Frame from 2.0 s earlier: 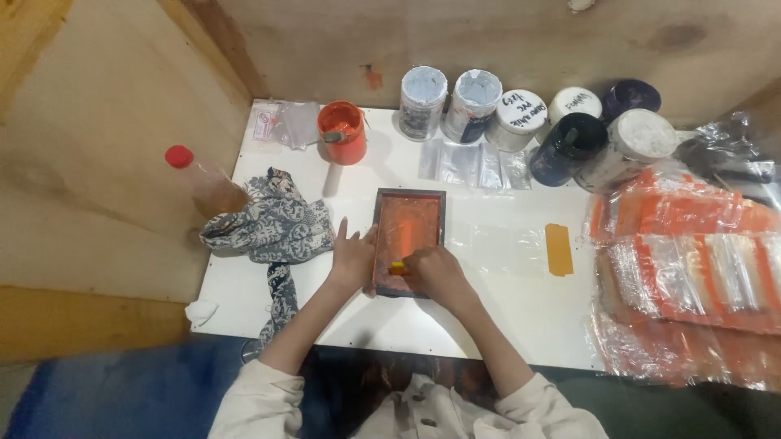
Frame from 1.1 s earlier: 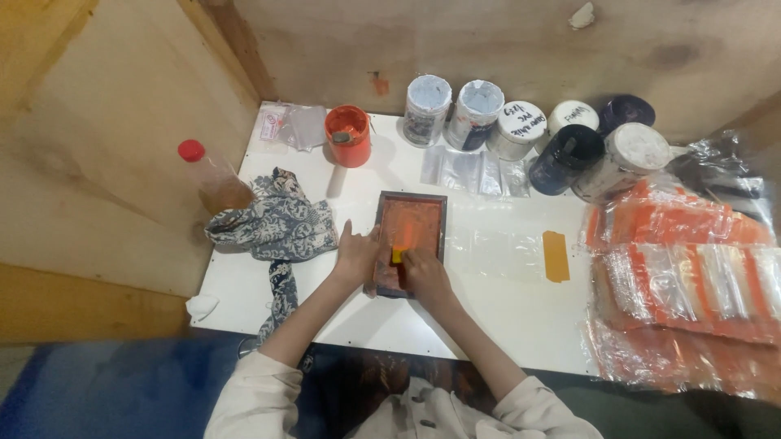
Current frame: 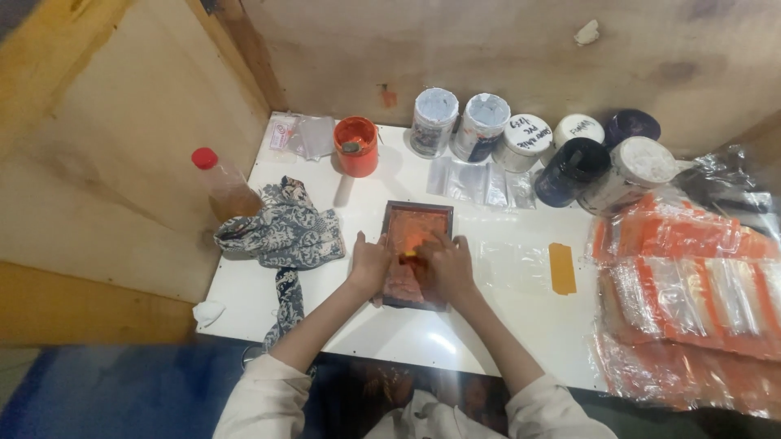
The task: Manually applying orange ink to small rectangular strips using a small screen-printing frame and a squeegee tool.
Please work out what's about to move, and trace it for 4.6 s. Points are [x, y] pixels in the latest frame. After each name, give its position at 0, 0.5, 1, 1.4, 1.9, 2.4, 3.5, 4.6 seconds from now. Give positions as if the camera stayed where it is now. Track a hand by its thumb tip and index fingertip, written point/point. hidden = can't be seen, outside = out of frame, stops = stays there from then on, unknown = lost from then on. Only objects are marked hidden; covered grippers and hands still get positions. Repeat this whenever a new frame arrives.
small yellow squeegee: [409, 257] [406, 253] [412, 266] [411, 266] [417, 227] [401, 284] [412, 275] [404, 276]
right hand: [416, 261]/[417, 252] [412, 262]/[411, 255] [420, 273]/[418, 263] [413, 273]/[413, 266] [434, 231]/[420, 225] [402, 282]/[402, 276] [416, 285]/[416, 275] [415, 281]/[408, 275]

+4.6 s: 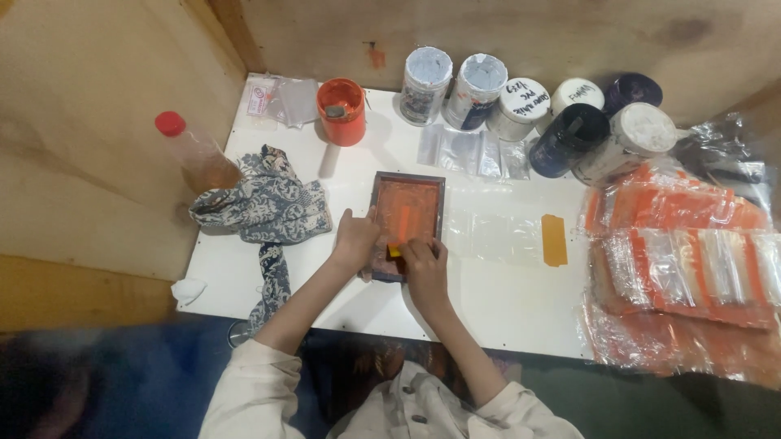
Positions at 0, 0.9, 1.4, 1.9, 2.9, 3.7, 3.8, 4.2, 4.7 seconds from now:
small yellow squeegee: [395, 251] [401, 238] [406, 189] [385, 199] [405, 237] [409, 195] [410, 204] [398, 252] [400, 197]
left hand: [358, 254]/[372, 228] [358, 256]/[382, 220] [361, 258]/[377, 233] [363, 260]/[373, 244] [377, 264]/[368, 235] [362, 246]/[369, 237] [361, 248]/[371, 234] [375, 252]/[376, 234] [363, 254]/[373, 224]
right hand: [407, 256]/[400, 249] [405, 247]/[403, 236] [412, 193]/[408, 191] [391, 203]/[386, 201] [418, 237]/[413, 238] [422, 202]/[412, 198] [413, 208]/[410, 205] [412, 265]/[400, 253] [411, 213]/[403, 200]

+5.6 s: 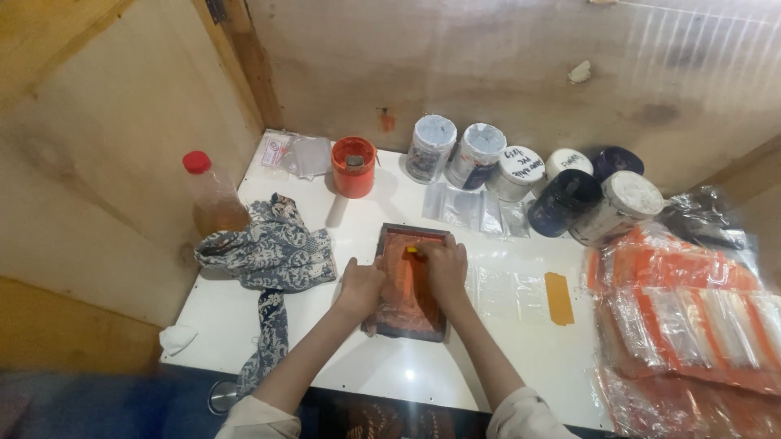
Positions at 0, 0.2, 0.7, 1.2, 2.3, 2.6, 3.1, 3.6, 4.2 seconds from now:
small yellow squeegee: [412, 250] [410, 255] [403, 311] [416, 261] [403, 284] [408, 284] [402, 274] [416, 274] [402, 301]
left hand: [374, 299]/[373, 287] [376, 300]/[369, 292] [378, 300]/[375, 296] [374, 301]/[371, 283] [374, 301]/[375, 272] [376, 304]/[379, 270] [374, 303]/[378, 271] [373, 309]/[380, 271] [369, 299]/[374, 282]
right hand: [422, 256]/[416, 248] [412, 263]/[412, 258] [409, 322]/[407, 309] [425, 270]/[416, 263] [411, 293]/[406, 284] [426, 287]/[416, 285] [410, 282]/[404, 274] [434, 278]/[424, 274] [406, 310]/[404, 299]

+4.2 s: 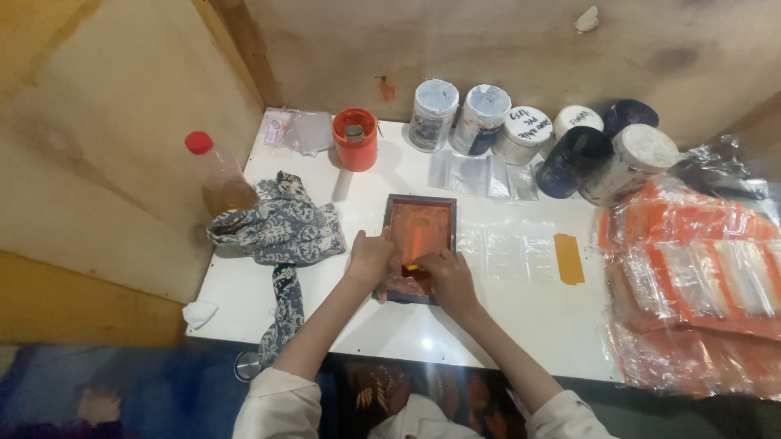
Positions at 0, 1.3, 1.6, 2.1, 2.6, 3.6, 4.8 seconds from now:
small yellow squeegee: [411, 267] [417, 265] [418, 238] [409, 281] [422, 222] [407, 265] [420, 250]
right hand: [416, 275]/[413, 266] [423, 276]/[421, 270] [429, 244]/[422, 241] [426, 290]/[413, 282] [426, 224]/[424, 224] [417, 278]/[408, 267] [432, 253]/[425, 251]

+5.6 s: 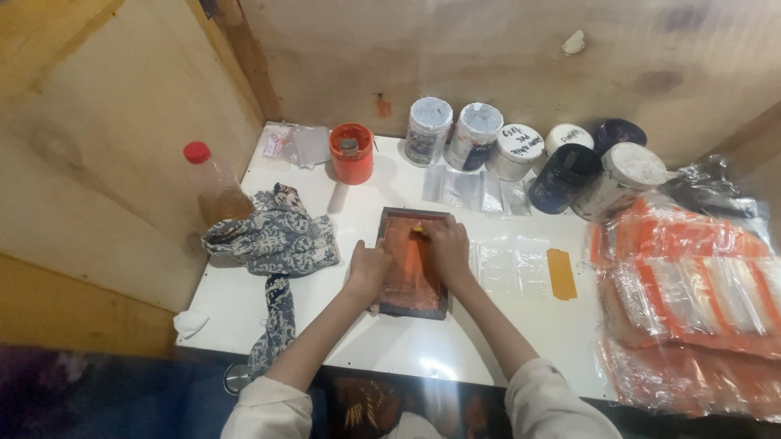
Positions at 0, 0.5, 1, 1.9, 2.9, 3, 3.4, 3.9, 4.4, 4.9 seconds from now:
small yellow squeegee: [417, 229] [399, 287] [398, 287] [403, 285] [405, 283] [412, 263] [403, 280] [409, 242] [410, 279] [408, 276]
left hand: [379, 288]/[382, 263] [373, 282]/[381, 259] [377, 285]/[381, 264] [378, 285]/[375, 269] [402, 312]/[389, 258] stops
right hand: [421, 232]/[420, 233] [404, 294]/[401, 287] [405, 297]/[400, 291] [416, 290]/[408, 287] [421, 294]/[412, 283] [427, 280]/[418, 264] [408, 292]/[403, 284] [421, 253]/[410, 242] [425, 283]/[414, 278] [413, 287]/[409, 278]

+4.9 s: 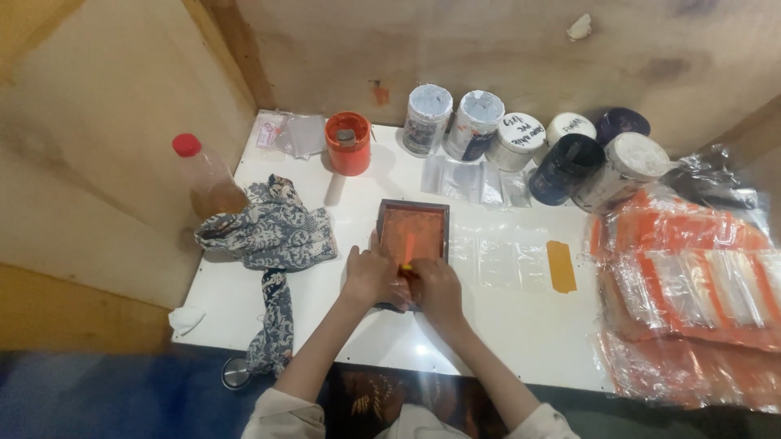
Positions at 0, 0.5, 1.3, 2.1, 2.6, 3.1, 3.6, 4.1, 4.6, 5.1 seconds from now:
small yellow squeegee: [406, 267] [406, 238] [401, 252] [410, 269] [410, 221] [404, 267] [413, 289] [424, 287] [411, 235] [417, 225]
left hand: [403, 308]/[388, 248] [404, 306]/[389, 246] [401, 304]/[391, 251] [398, 305]/[389, 254] [403, 303]/[394, 260] [394, 308]/[389, 248] [377, 303]/[380, 259] stops
right hand: [412, 278]/[408, 269] [413, 241]/[408, 238] [408, 263]/[406, 255] [416, 280]/[413, 271] [416, 223]/[410, 221] [413, 261]/[406, 261] [419, 285]/[410, 282] [434, 273]/[427, 278] [423, 239]/[416, 235] [436, 234]/[426, 228]

